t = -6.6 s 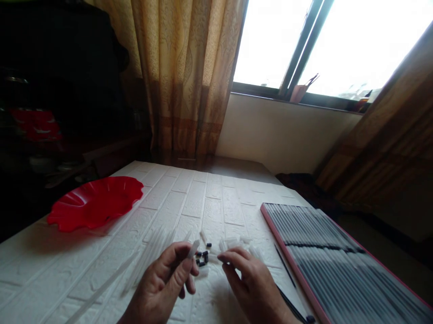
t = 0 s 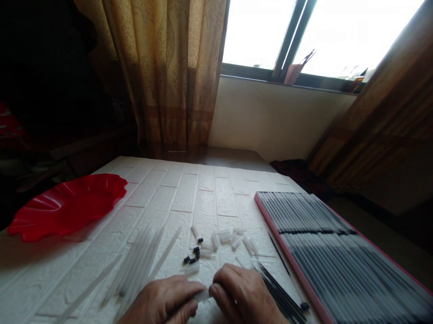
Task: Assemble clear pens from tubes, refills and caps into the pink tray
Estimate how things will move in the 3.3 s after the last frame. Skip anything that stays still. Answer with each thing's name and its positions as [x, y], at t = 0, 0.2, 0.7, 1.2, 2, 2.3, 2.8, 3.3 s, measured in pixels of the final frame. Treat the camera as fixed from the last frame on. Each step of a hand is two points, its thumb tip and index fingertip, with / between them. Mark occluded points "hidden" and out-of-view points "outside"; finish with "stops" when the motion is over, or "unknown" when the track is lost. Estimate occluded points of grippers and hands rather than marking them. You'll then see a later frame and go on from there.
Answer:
clear pen tube with refill: [189, 301] [190, 303] [187, 294] [189, 300] [187, 296] [188, 298] [189, 301] [194, 283]
small black pen end cap: hidden hidden [208, 285] [209, 291] [208, 287] [210, 289] [211, 293] [223, 274]
right hand: [212, 281]/[216, 298] [213, 281]/[217, 300] [217, 285]/[211, 289] [211, 281]/[215, 297] [215, 287]/[207, 289] [213, 288]/[210, 293] [214, 282]/[227, 309] [225, 266]/[230, 293]

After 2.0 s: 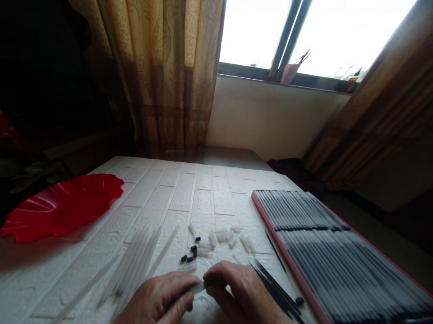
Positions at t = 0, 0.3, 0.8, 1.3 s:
clear pen tube with refill: [185, 294] [186, 296] [186, 298] [191, 281]
small black pen end cap: [205, 284] [207, 287] [208, 291] [220, 272]
left hand: [193, 298]/[212, 285] [194, 300]/[217, 286] [195, 303]/[210, 291] [191, 287]/[195, 280]
right hand: [212, 284]/[205, 287] [210, 285]/[207, 291] [212, 280]/[224, 306] [222, 264]/[227, 290]

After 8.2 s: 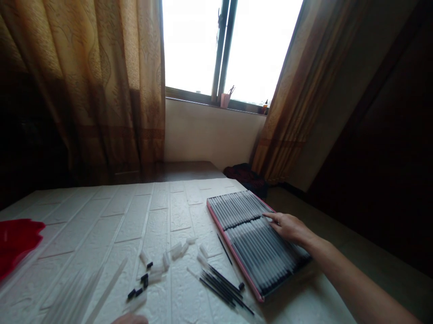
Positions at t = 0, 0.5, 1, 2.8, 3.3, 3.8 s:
black ink refill: hidden hidden hidden [193, 279] [182, 268] [149, 284]
right hand: [270, 222]/[261, 215] [264, 214]/[258, 204] [172, 266]/[167, 274] [188, 268]/[182, 271] [168, 275]/[160, 287] outside/[140, 284]

